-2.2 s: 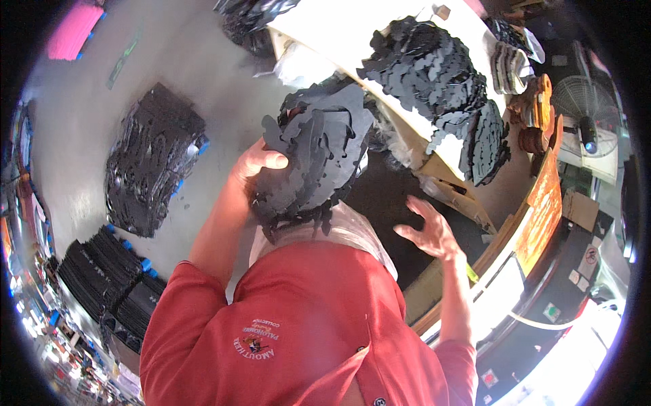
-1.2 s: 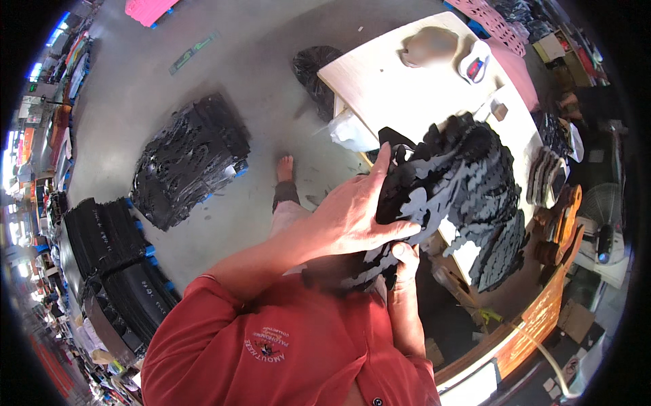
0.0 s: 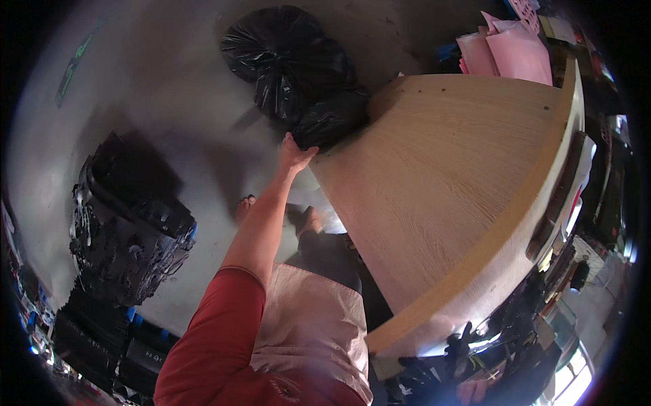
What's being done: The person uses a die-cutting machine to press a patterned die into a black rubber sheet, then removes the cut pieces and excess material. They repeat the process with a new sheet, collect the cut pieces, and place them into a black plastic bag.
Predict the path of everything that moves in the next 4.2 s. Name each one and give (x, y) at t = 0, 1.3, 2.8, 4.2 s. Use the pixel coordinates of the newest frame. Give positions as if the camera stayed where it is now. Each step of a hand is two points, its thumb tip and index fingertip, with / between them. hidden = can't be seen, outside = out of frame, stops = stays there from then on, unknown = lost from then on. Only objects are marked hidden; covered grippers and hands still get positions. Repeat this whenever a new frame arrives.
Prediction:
bundle of black die-cut rubber pieces: (478, 374) (446, 405) (466, 391) (486, 377)
black plastic bag: (328, 120) (364, 151) (446, 211) (490, 293)
left hand: (316, 146)/(296, 134) (290, 208)/(327, 200) (433, 282)/(436, 271) (501, 325)/(518, 316)
right hand: (474, 363)/(459, 325) outside/(454, 391) outside/(468, 396) (492, 385)/(489, 372)

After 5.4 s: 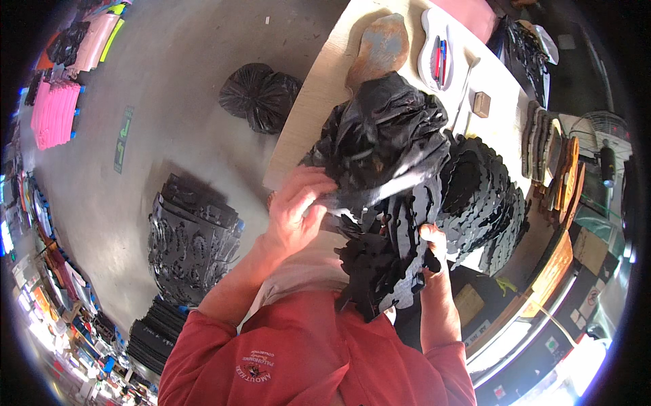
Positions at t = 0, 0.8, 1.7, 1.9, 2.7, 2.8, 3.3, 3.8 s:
bundle of black die-cut rubber pieces: (395, 242) (410, 256) (429, 268) (427, 258) (420, 196) (413, 192) (423, 199) (419, 188)
black plastic bag: (378, 137) (383, 100) (367, 141) (367, 143) (359, 139) stops
left hand: (323, 201)/(331, 188) (298, 87)/(309, 63) (355, 220)/(373, 213) (358, 227)/(374, 214) (347, 156)/(321, 124) (349, 157)/(328, 128) (341, 137)/(341, 126) (347, 128)/(340, 109)
right hand: (418, 228)/(404, 213) (432, 266)/(426, 256) (445, 284)/(442, 261) (437, 283)/(434, 260) (454, 221)/(452, 185) (434, 206)/(431, 174) (443, 220)/(441, 182) (434, 205)/(432, 175)

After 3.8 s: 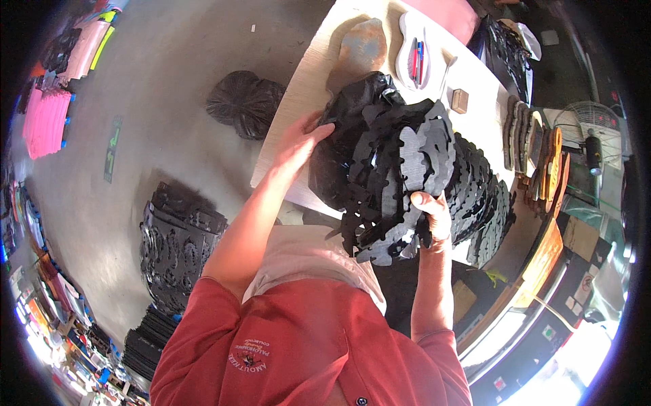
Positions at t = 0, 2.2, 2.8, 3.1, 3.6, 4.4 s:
bundle of black die-cut rubber pieces: (399, 181) (369, 150) (372, 134) (390, 116) (365, 120) (377, 129)
black plastic bag: (344, 137) (336, 133) (327, 145) (346, 154) (342, 161) (347, 170)
left hand: (329, 128)/(322, 112) (327, 199)/(322, 185) (331, 217)/(332, 202) (360, 245)/(349, 249) (366, 80)/(356, 69) (380, 149)/(376, 110)
right hand: (414, 196)/(411, 169) (396, 119)/(390, 115) (368, 127)/(375, 114) (374, 137)/(367, 132) (345, 144)/(364, 133) (382, 156)/(397, 138)

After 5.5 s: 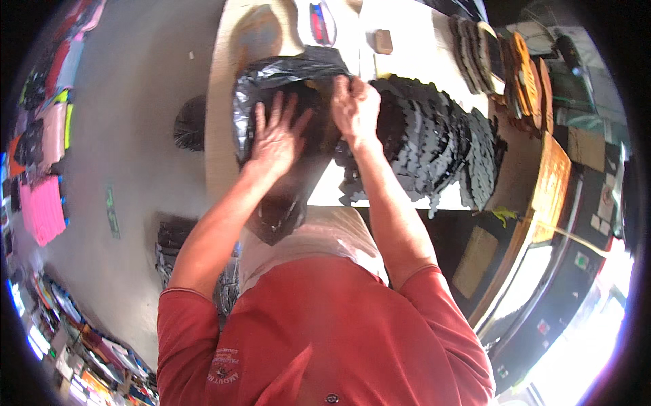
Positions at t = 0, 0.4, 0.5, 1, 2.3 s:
left hand: (300, 140)/(309, 109) (294, 137)/(304, 105) (310, 153)/(318, 128) (366, 171)/(354, 144) (464, 172)/(446, 173)
right hand: (335, 74)/(341, 90) (334, 131)/(354, 112) (357, 153)/(371, 137) (387, 205)/(396, 196) (481, 170)/(471, 176)

